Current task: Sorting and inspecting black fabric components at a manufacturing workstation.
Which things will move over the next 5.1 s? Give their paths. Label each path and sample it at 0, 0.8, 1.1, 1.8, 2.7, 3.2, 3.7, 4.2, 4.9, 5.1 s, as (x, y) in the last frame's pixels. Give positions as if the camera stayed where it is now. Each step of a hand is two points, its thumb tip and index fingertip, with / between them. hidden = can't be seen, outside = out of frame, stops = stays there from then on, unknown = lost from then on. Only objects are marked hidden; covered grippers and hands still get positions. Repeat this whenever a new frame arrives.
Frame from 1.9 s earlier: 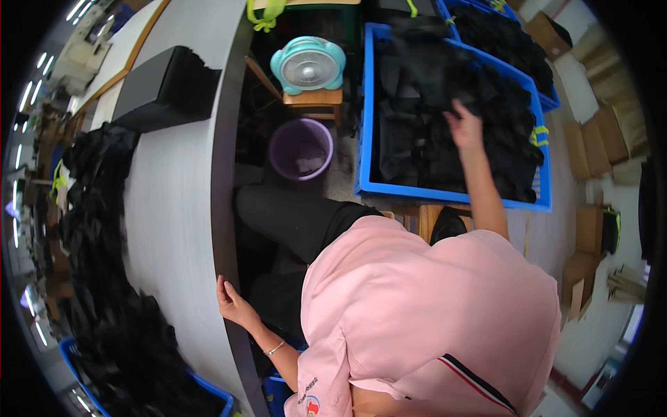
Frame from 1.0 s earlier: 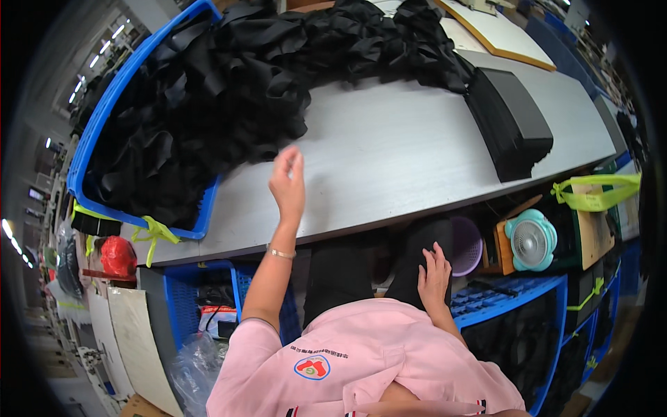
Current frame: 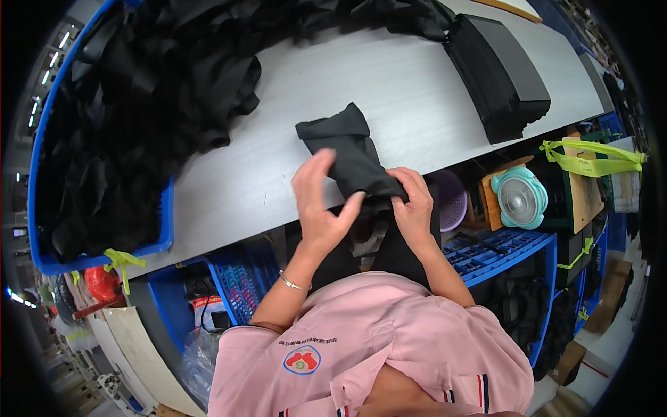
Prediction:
black fabric cover with strap loop: (349, 154) (402, 196) (422, 226) (436, 189) (338, 193) (378, 207) (408, 256) (356, 234) (321, 246) (343, 236)
left hand: (357, 191)/(339, 161) (428, 276)/(432, 268) (401, 216)/(391, 189) (418, 228)/(397, 185) (305, 123)/(308, 128) (367, 183)/(362, 189) (390, 244)/(406, 234) (350, 152)/(355, 146) (329, 183)/(329, 162) (330, 230)/(330, 204)
right hand: (394, 190)/(392, 172) (386, 138)/(384, 122) (411, 137)/(400, 123) (412, 148)/(409, 140) (379, 254)/(367, 243) (407, 180)/(405, 170) (362, 184)/(360, 194) (341, 261)/(342, 249) (388, 229)/(393, 236) (402, 177)/(393, 182)

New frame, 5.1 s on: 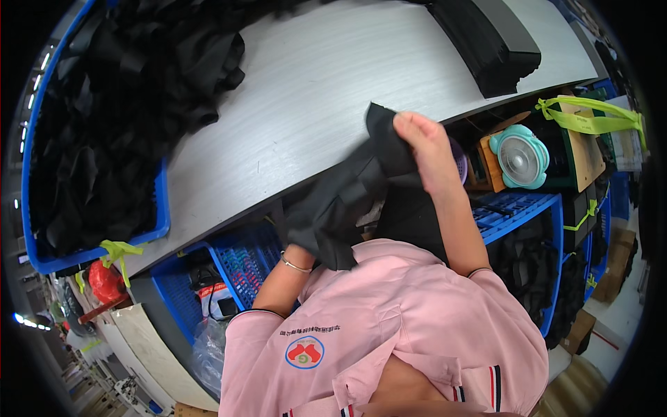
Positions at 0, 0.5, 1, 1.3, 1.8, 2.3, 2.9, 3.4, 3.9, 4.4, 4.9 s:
black fabric cover with strap loop: (344, 193) (334, 189) (334, 123) (354, 100) (360, 95) (350, 95) (333, 89) (342, 98) (331, 82) stops
dark gray foam panel: (511, 24) (511, 24) (511, 24) (511, 24) (511, 24) (511, 24) (511, 24) (511, 24) (511, 24) (489, 24) (422, 166)
left hand: (330, 187)/(328, 162) (347, 184)/(343, 158) (323, 167)/(325, 149) (297, 152)/(293, 142) (347, 143)/(349, 128) (322, 116)/(322, 111) (292, 123)/(290, 106) (333, 125)/(337, 109) (319, 101)/(320, 88) (370, 146)/(358, 119) (393, 164)/(425, 168)
right hand: (401, 126)/(391, 132) (385, 152)/(387, 136) (401, 88)/(396, 86) (415, 119)/(412, 119) (371, 135)/(374, 132) (379, 122)/(378, 113) (376, 108)/(382, 92) (374, 132)/(386, 107) (482, 47)/(500, 33) (490, 62)/(495, 68) (419, 217)/(418, 212)

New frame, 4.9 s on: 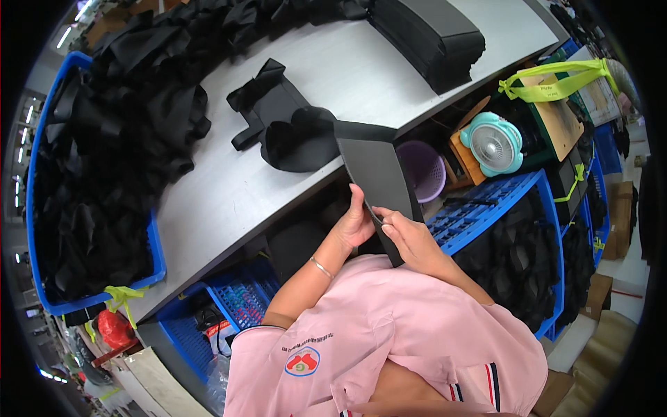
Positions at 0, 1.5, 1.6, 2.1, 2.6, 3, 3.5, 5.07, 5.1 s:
black fabric cover with strap loop: (283, 120) (338, 125) (338, 128) (359, 120) (356, 125) (356, 122) (339, 130) (306, 114) (302, 114)
left hand: (352, 182)/(389, 178) (357, 190)/(371, 171) (362, 199)/(371, 169) (361, 193)/(330, 151) (342, 194)/(346, 157) (349, 196)/(341, 159) (321, 199)/(322, 185) (344, 152)/(346, 137) (347, 148)/(350, 136)
right hand: (387, 226)/(387, 222) (355, 184)/(351, 168) (358, 177)/(353, 163) (384, 135)/(360, 127) (382, 137)/(356, 134) (376, 142)/(353, 136) (344, 169)/(337, 158) (302, 173)/(301, 152) (302, 173)/(302, 153)

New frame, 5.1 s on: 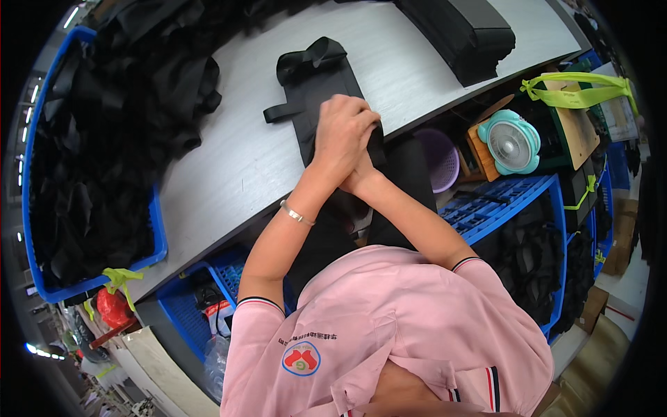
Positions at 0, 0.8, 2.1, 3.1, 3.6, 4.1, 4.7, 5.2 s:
black fabric cover with strap loop: (323, 92) (335, 130) (352, 199) (353, 191) (333, 147) (334, 145) (335, 142) (404, 198)
left hand: (371, 132)/(376, 120) (340, 113)/(347, 94) (325, 192)/(332, 177) (336, 190)/(334, 177) (307, 205)/(313, 205) (310, 197)/(312, 210) (303, 197)/(312, 191) (350, 209)/(351, 197)
right hand: (319, 154)/(320, 133) (332, 186)/(333, 176) (390, 198)/(392, 204) (360, 125)/(364, 120) (362, 86)/(368, 88) (362, 86)/(368, 88) (369, 89)/(379, 86) (448, 204)/(445, 191)

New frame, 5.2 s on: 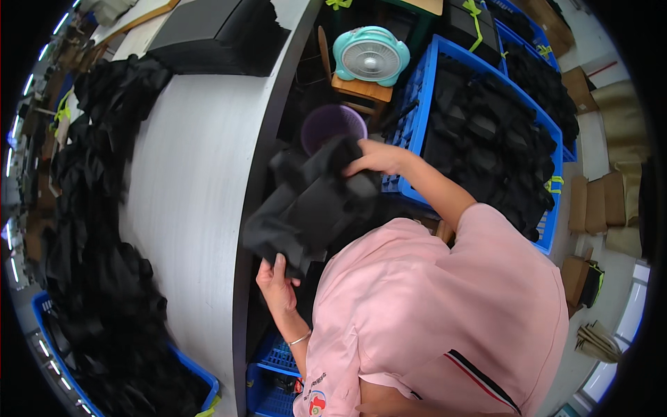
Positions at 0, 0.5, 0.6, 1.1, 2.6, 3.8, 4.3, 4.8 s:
black fabric cover with strap loop: hidden hidden hidden hidden (236, 212) (284, 252) (322, 258) (238, 272)
left hand: (281, 256)/(276, 245) (282, 241)/(278, 230) (270, 245)/(266, 236) (163, 273)/(152, 271) (266, 242)/(269, 232) (253, 245)/(262, 236) (299, 272)/(297, 248) (220, 255)/(196, 247)
right hand: (348, 172)/(340, 163) (465, 111)/(460, 113) (432, 107)/(431, 109) (236, 179)/(223, 169) (204, 210)/(208, 200) (222, 218)/(230, 215) (262, 295)/(268, 290) (263, 241)/(267, 243)

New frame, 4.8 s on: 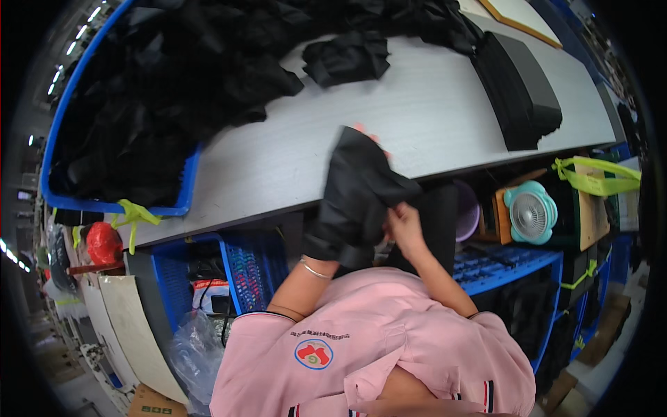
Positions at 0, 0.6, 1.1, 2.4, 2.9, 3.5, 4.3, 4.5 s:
black fabric cover with strap loop: (356, 196) (350, 218) (352, 201) (393, 144) (404, 140) (405, 125) stops
dark gray foam panel: (529, 71) (529, 71) (529, 71) (529, 71) (529, 71) (529, 71) (531, 77) (526, 91)
left hand: (384, 177)/(386, 151) (370, 196)/(359, 158) (391, 186)/(394, 160) (365, 150)/(360, 135) (381, 149)/(383, 141) (384, 158)/(370, 142) (381, 173)/(354, 150) (398, 196)/(391, 177)
right hand: (387, 206)/(384, 209) (401, 213)/(398, 217) (430, 179)/(440, 163) (410, 169)/(404, 159) (425, 162)/(422, 153) (422, 161)/(431, 143) (530, 96)/(537, 93) (516, 122)/(523, 126)

